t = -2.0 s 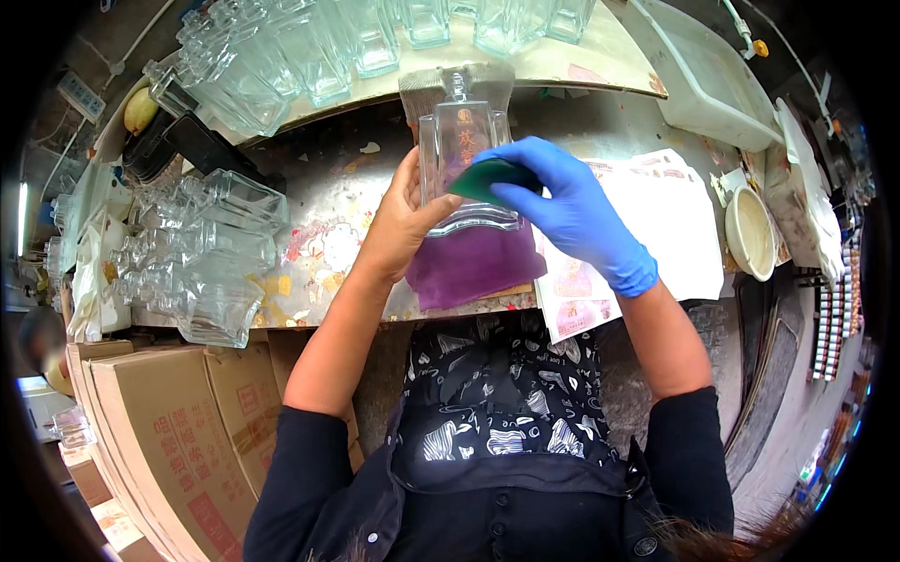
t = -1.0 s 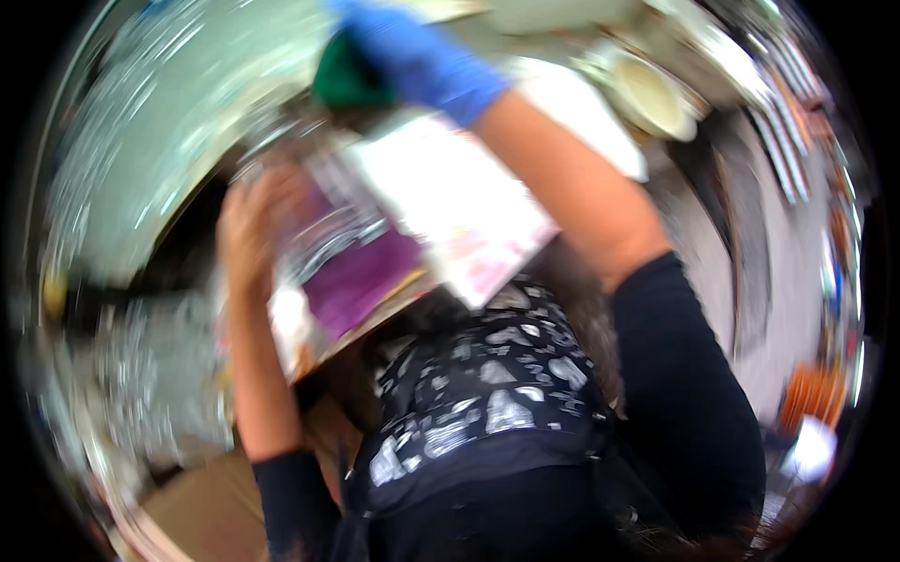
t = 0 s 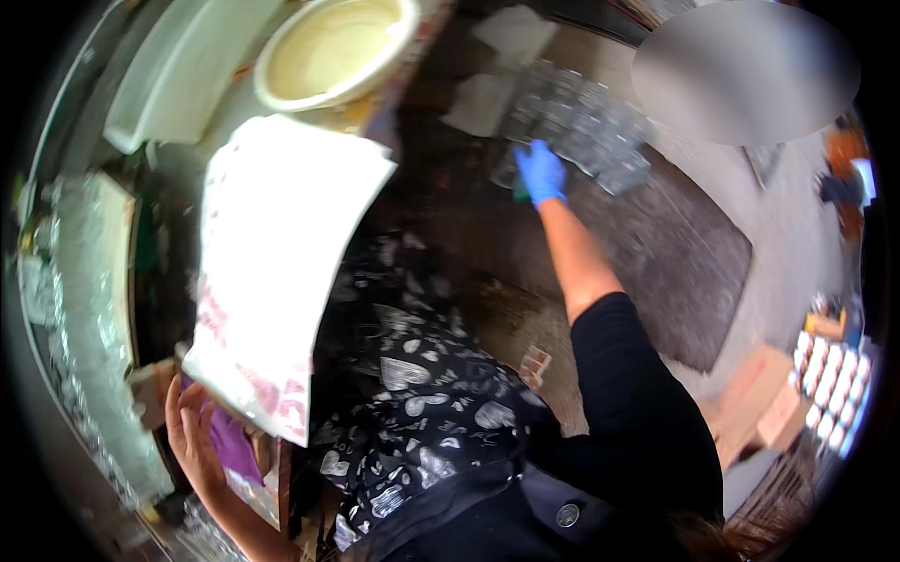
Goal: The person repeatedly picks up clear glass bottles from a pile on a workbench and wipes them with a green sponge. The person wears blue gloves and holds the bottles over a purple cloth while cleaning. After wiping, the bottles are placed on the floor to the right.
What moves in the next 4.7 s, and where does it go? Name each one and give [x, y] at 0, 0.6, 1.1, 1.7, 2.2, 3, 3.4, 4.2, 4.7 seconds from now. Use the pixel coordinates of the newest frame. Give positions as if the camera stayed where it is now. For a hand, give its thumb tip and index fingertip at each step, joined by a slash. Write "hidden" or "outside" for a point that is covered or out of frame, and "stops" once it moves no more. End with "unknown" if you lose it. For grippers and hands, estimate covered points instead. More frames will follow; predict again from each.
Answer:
green squeegee: [522, 190] [494, 213] [440, 258] [326, 276] [324, 343] [441, 279] [412, 41] [420, 272] [168, 452]
clear glass bottle: [512, 166] hidden hidden hidden hidden hidden [498, 182] stops
clear glass bottle: hidden [87, 261] [101, 313] [121, 431] [202, 420] [192, 414] [189, 404] [182, 392] [183, 391]
gold lettering decal: hidden hidden hidden hidden [230, 314] [330, 256] [330, 256] [332, 245] [183, 481]
left hand: [185, 403]/[180, 376] [71, 253]/[57, 293] [82, 238]/[56, 276] [109, 459]/[96, 452] [176, 441]/[162, 424] [167, 433]/[151, 418] [162, 422]/[157, 408] [164, 416]/[169, 397] [161, 414]/[172, 394]
right hand: [520, 150]/[534, 152] [539, 150]/[551, 149] [404, 210]/[393, 197] [275, 251]/[251, 246] [271, 328]/[252, 323] [391, 217]/[370, 205] [357, 18]/outside [376, 218]/[385, 211] [172, 455]/[166, 436]

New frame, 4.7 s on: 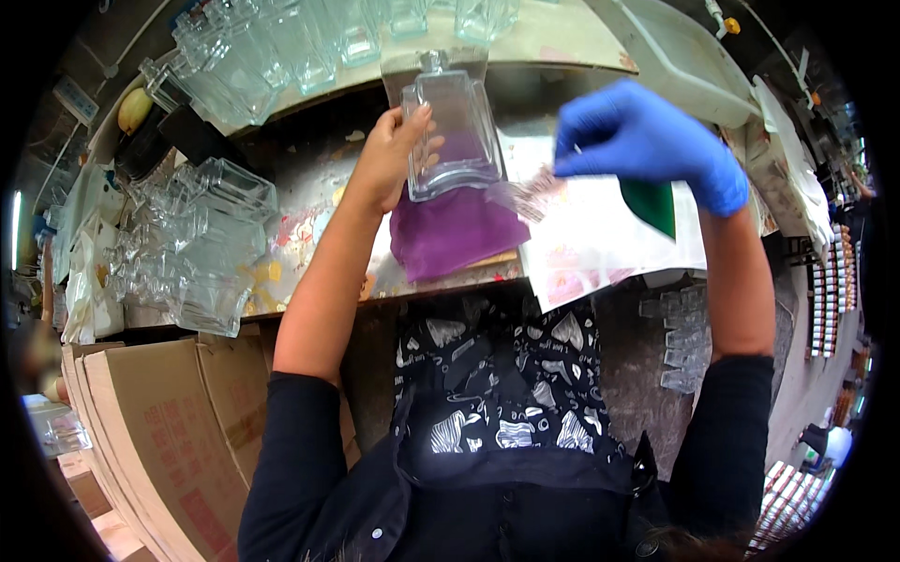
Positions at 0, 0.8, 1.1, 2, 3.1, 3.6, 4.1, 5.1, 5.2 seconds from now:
green squeegee: [650, 201] [647, 213] [544, 108] [523, 218] [533, 224] [531, 227] [530, 225] [526, 211] [546, 196]
gold lettering decal: [527, 192] [514, 235] [458, 141] [447, 121] stops
left hand: [422, 105]/[423, 113] [418, 91]/[427, 97] [412, 110]/[413, 110] [441, 87]/[408, 91] [410, 145]/[410, 123] [434, 166]/[408, 124] [393, 132]/[405, 119] [436, 165]/[404, 117] [425, 150]/[406, 116]
right hand: [562, 174]/[576, 162] [544, 221]/[551, 205] [458, 117]/[471, 105] [464, 147]/[488, 163] [487, 143]/[480, 166] [491, 146]/[484, 167] [488, 145]/[485, 165] [514, 132]/[491, 162] [555, 131]/[510, 164]

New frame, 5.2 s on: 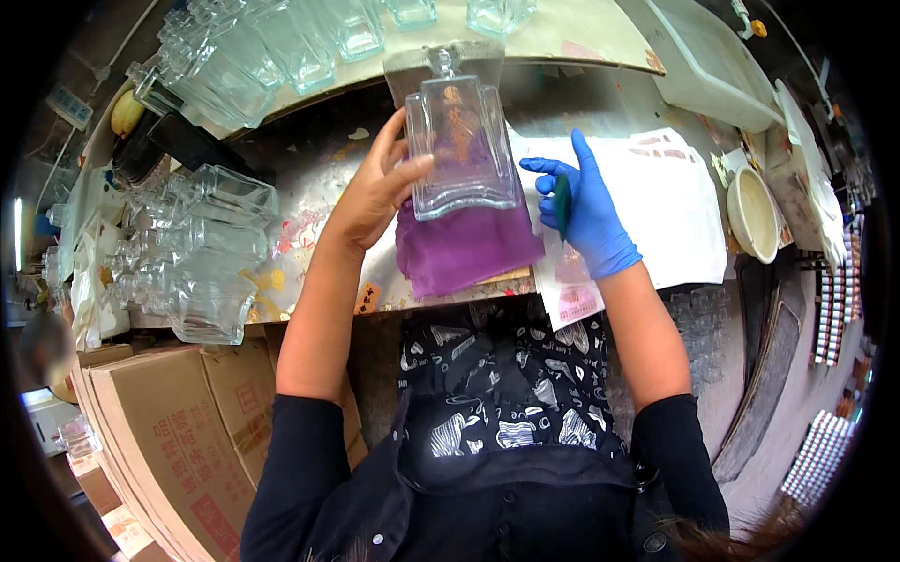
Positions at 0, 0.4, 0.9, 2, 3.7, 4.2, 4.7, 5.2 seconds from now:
green squeegee: [562, 205] [570, 204] [454, 90] [530, 49] [656, 319] [661, 350] [654, 345] [701, 360]
clear glass bottle: [460, 143] [461, 140] [462, 144] [444, 149] [667, 302] [669, 301] hidden hidden
clear glass bottle: hidden hidden hidden hidden hidden hidden [522, 3] outside
left hand: [433, 159]/[412, 114] [399, 140]/[412, 115] [453, 178]/[410, 116] [408, 100]/[433, 106] [543, 161]/[521, 127] [530, 143]/[509, 116] [516, 30]/[494, 14] outside
right hand: [575, 135]/[525, 168] [594, 169]/[567, 171] [466, 86]/[459, 67] outside/[529, 15] [674, 302]/[681, 302] [678, 331]/[684, 331] [674, 329]/[677, 329] [731, 329]/[715, 320]

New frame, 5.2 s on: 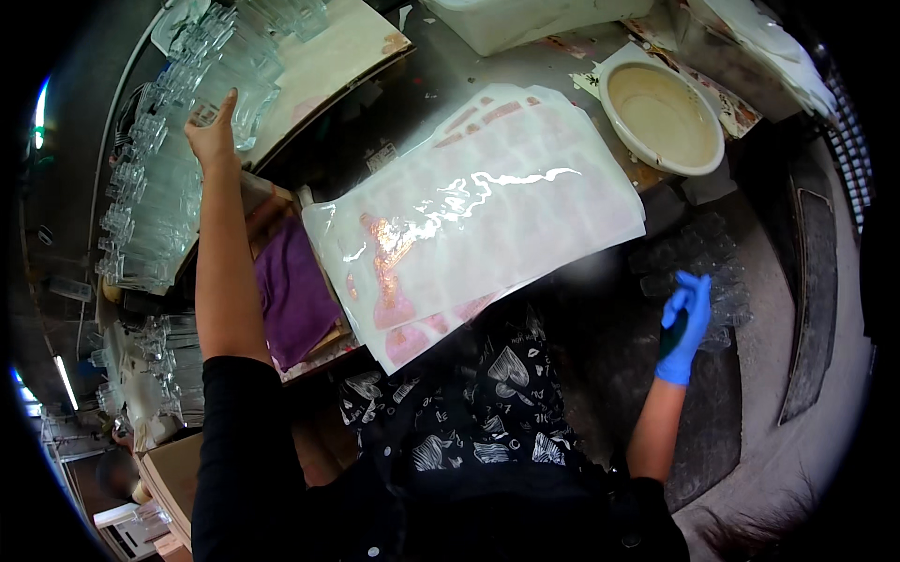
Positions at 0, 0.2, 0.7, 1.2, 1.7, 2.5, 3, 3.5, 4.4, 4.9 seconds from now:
green squeegee: [672, 334] [650, 331] [579, 319] [491, 302] [548, 324] [552, 335] [555, 342] hidden hidden [520, 376]
clear glass bottle: [242, 112] [233, 118] [188, 229] [208, 235] [208, 227] [233, 221] [260, 237] [255, 238] [239, 226] [238, 226]
gold lettering decal: hidden hidden [400, 230] [404, 227] [483, 256] [477, 294] [499, 264] [502, 285] [502, 270] [438, 290]
left hand: [233, 94]/[200, 114] [223, 94]/[192, 109] [149, 235]/[183, 209] [171, 240]/[198, 213] [165, 243]/[201, 215] [197, 234]/[210, 210] [226, 247]/[232, 221] [210, 242]/[240, 225] [195, 234]/[228, 204] [196, 234]/[226, 204]
right hand: [704, 279]/[678, 275] [564, 236]/[559, 218] [444, 266]/[432, 240] [435, 252]/[426, 230] [503, 263]/[502, 241] [506, 274]/[475, 250] [542, 286]/[509, 251] [536, 278]/[505, 255] [539, 283]/[524, 273] [482, 273]/[459, 282]

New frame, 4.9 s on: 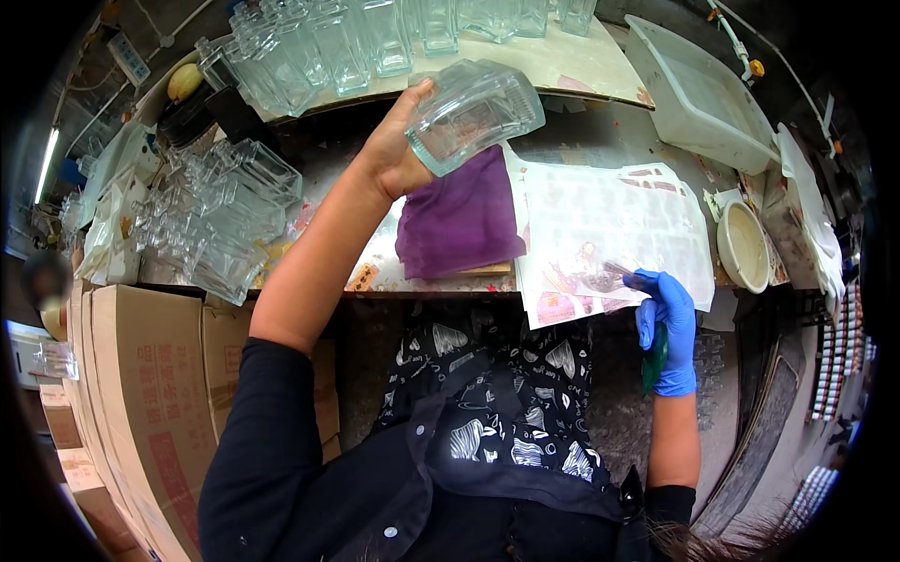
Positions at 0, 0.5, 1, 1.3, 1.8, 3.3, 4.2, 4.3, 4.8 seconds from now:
green squeegee: [654, 358] [637, 344] [626, 280] [547, 171] [530, 243] [539, 231] [526, 232] [525, 231] [540, 241]
clear glass bottle: [472, 114] [474, 116] [466, 142] stops
gold lettering decal: [613, 275] [584, 260] [553, 202] [484, 75] [467, 130] stops
left hand: [429, 85]/[475, 89] [430, 83]/[474, 93] [446, 123]/[446, 124] [444, 126]/[451, 133] [428, 122]/[417, 108] [449, 160]/[423, 126] [457, 113]/[425, 100] [458, 112]/[423, 100] [452, 171]/[421, 130]
right hand: [666, 276]/[638, 276] [636, 258]/[606, 263] [613, 179]/[583, 183] [534, 69]/[512, 69] [505, 170]/[508, 173] [481, 161]/[497, 167] [475, 152]/[495, 170] [476, 150]/[495, 170] [486, 169]/[491, 172]

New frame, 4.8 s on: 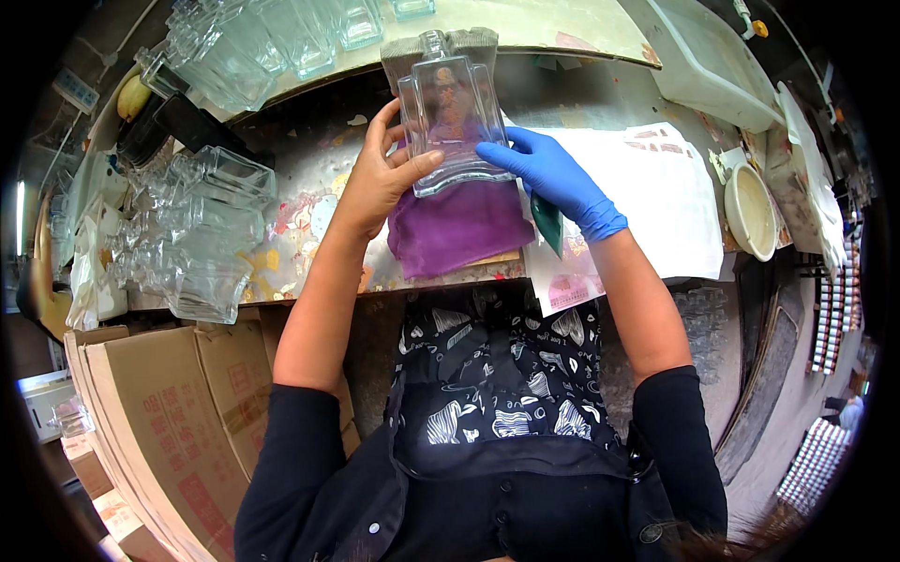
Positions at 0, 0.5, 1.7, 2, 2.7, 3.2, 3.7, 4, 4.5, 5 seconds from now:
green squeegee: [547, 221] [538, 225] [539, 230] [535, 229] [538, 222] [536, 219] [578, 192] [553, 165] [472, 166] [526, 131]
left hand: [443, 153]/[401, 105] [447, 108]/[399, 79] [436, 116]/[402, 86] [445, 98]/[410, 79] [404, 127]/[412, 113] [395, 123]/[410, 112] [428, 132]/[412, 111] [425, 106]/[410, 89] [396, 132]/[407, 105] [469, 146]/[408, 100]
right hand: [482, 147]/[485, 144] [475, 143]/[487, 146] [483, 139]/[486, 147] [479, 144]/[491, 157] [490, 133]/[492, 155] [505, 121]/[496, 147] [602, 136]/[557, 156] [589, 122]/[556, 130] [498, 191]/[475, 189] [542, 120]/[538, 104]

